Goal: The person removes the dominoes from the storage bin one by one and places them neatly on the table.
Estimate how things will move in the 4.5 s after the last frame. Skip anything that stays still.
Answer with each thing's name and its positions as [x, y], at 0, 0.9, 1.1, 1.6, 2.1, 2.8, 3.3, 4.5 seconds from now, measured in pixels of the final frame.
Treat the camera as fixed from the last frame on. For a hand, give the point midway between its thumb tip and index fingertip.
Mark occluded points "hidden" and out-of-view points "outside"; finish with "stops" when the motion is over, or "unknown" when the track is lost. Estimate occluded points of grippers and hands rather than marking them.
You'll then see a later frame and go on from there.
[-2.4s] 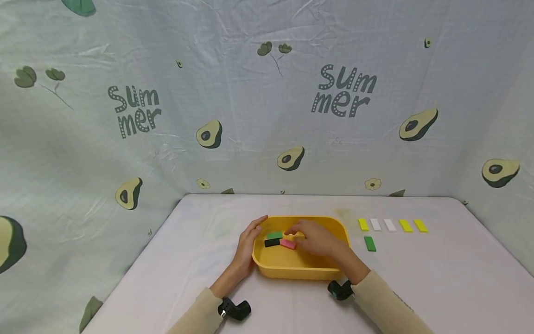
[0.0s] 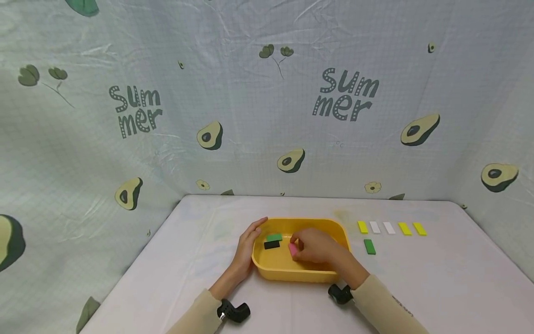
pink domino: [294, 250] [295, 249] [294, 249] [295, 248] [293, 247] [298, 238] [306, 227] [362, 220]
right hand: [289, 252] [289, 251] [289, 252] [288, 251] [288, 249] [292, 240] [301, 230] [356, 223]

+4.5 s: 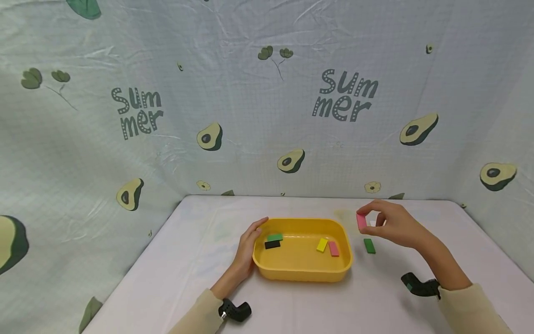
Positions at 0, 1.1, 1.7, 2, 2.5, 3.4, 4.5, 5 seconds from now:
pink domino: [361, 222] [385, 243] [384, 246] stops
right hand: [355, 224] [378, 243] [377, 245] [377, 245] [376, 245] [376, 245] [301, 234] [275, 239]

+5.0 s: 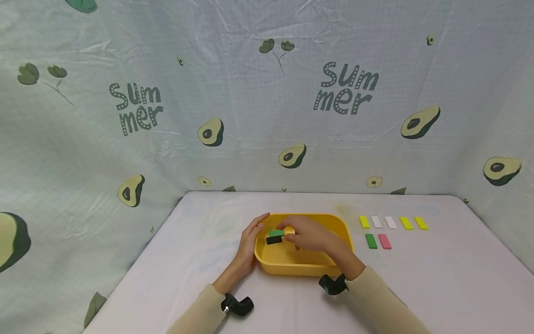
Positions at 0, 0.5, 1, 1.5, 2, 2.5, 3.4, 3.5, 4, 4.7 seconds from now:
black domino: [274, 239] [274, 240] [279, 240] [282, 242] [282, 242] [285, 244] [288, 245] [288, 244] [295, 234] [313, 225]
right hand: [277, 235] [275, 242] [277, 246] [282, 244] [282, 246] [280, 247] [282, 247] [283, 247] [290, 237] [308, 228]

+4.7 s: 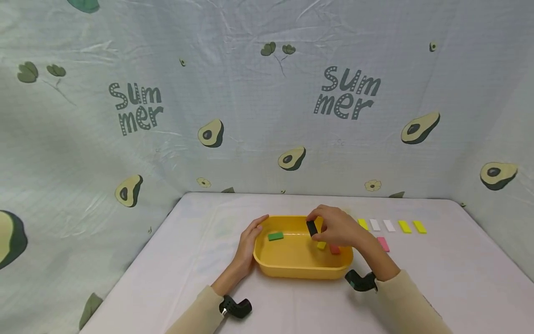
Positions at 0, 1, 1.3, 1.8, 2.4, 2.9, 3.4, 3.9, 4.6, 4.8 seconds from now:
black domino: [312, 228] [381, 233] [391, 238] [396, 243] [398, 245] stops
right hand: [307, 231] [373, 235] [384, 239] [389, 244] [392, 245] [392, 245] [388, 238] [357, 230] [298, 229] [288, 231]

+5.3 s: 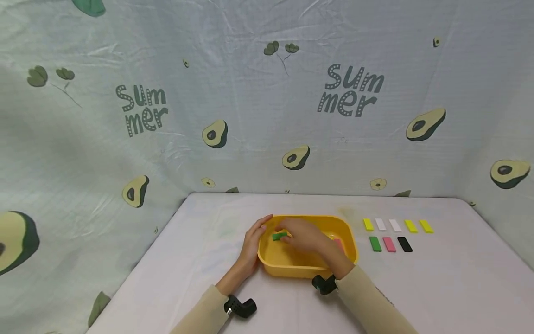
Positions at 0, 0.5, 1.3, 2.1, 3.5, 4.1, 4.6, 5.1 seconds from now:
green domino: [279, 236] [281, 237] [285, 241] [288, 241] [294, 220] [327, 217] [366, 215] [400, 218]
right hand: [276, 236] [278, 242] [283, 243] [285, 243] [289, 224] [323, 220] [360, 218] [395, 222]

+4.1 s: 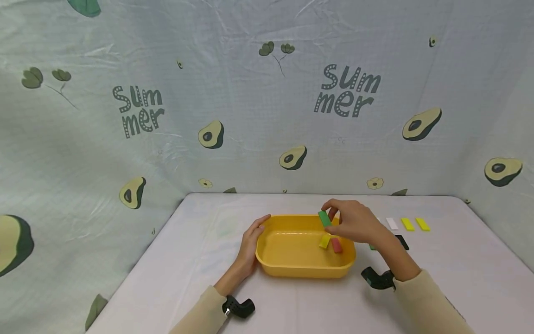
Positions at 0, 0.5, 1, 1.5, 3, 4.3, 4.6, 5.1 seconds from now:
green domino: [325, 219] [363, 216] [397, 219] [416, 231] [416, 240] hidden [415, 241] [415, 241]
yellow domino: [325, 241] [325, 241] [325, 241] [325, 241] [325, 241] [325, 241] [325, 241] [313, 241]
right hand: [321, 221] [357, 219] [392, 222] [412, 233] [411, 238] [339, 218] [312, 230] [310, 242]

